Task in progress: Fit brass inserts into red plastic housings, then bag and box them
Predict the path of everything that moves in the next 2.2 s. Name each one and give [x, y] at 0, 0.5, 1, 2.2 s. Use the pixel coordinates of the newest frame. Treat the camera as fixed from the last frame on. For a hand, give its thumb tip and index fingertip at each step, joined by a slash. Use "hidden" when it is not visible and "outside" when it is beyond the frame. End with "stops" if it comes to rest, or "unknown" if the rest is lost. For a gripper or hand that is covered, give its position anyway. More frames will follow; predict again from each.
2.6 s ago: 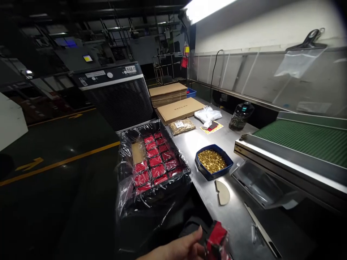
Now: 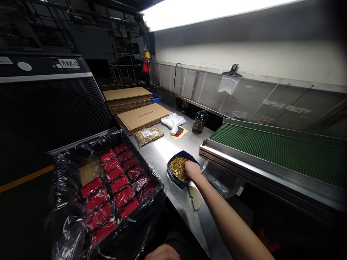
pinch of brass inserts: hidden hidden [189, 178] outside
right hand: [183, 170]/[185, 166] [179, 169]/[182, 166] [188, 173]/[187, 178] outside

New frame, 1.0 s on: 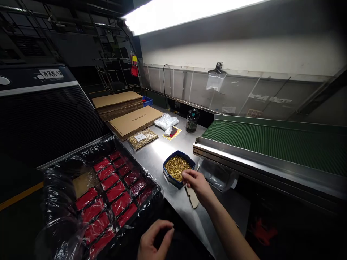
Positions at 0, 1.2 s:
pinch of brass inserts: [184, 178] outside
left hand: [175, 228]/[175, 224] outside
right hand: [181, 173]/[182, 178] outside

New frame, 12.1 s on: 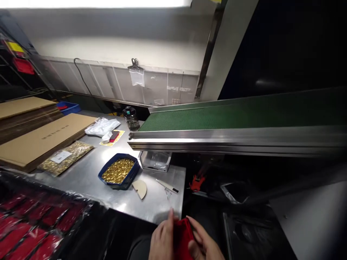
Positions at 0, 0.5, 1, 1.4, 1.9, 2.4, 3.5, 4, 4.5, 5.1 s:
red and black plastic housing: [183, 238] outside outside outside outside outside outside outside outside [180, 232]
right hand: [189, 239]/[183, 218] outside/[177, 252] outside/[183, 251] outside/[188, 253] outside/[188, 254] outside outside outside outside [188, 231]/[181, 235]

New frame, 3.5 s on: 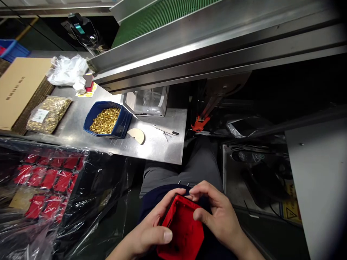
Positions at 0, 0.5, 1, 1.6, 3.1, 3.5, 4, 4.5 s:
red and black plastic housing: [182, 229] [179, 228] [178, 227] [176, 172] [121, 178] [125, 178] [118, 183] [111, 198]
small metal clippers: [166, 135] [166, 135] [166, 135] [166, 135] [164, 150] [162, 150] [166, 152] [149, 184]
left hand: [171, 238]/[184, 191] [168, 228]/[182, 190] [167, 225]/[180, 188] [168, 210]/[158, 161] [97, 191]/[114, 168] [99, 190]/[118, 167] [87, 200]/[113, 167] [70, 210]/[116, 169]
right hand: [194, 216]/[192, 197] [206, 199]/[199, 202] [212, 194]/[205, 196] [186, 171]/[179, 172] [163, 152]/[167, 152] [163, 153]/[165, 154] [165, 155]/[166, 152] [155, 196]/[144, 182]

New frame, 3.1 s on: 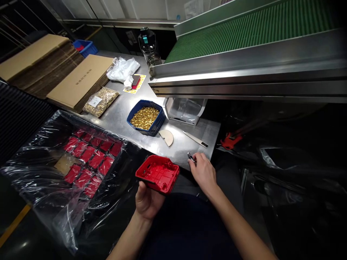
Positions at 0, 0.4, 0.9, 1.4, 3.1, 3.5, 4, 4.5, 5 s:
red and black plastic housing: [157, 174] [158, 175] [154, 179] [155, 191] [144, 200] [149, 192] [183, 204] [190, 232] [191, 238]
small metal clippers: [191, 158] [189, 158] [196, 161] [200, 193] [189, 199] [190, 204] [204, 185] [211, 214] [224, 233]
left hand: [138, 180]/[152, 163] [137, 179]/[153, 163] [132, 186]/[151, 162] [126, 191]/[159, 166] [141, 180]/[154, 165] [133, 182]/[155, 164] [178, 239]/[176, 180] [188, 251]/[193, 204] outside/[192, 208]
right hand: [190, 160]/[194, 161] [190, 160]/[192, 163] [195, 164]/[195, 161] [204, 207]/[198, 189] [200, 212]/[189, 195] [202, 216]/[192, 213] [207, 188]/[198, 184] [215, 218]/[206, 209] [231, 245]/[223, 233]

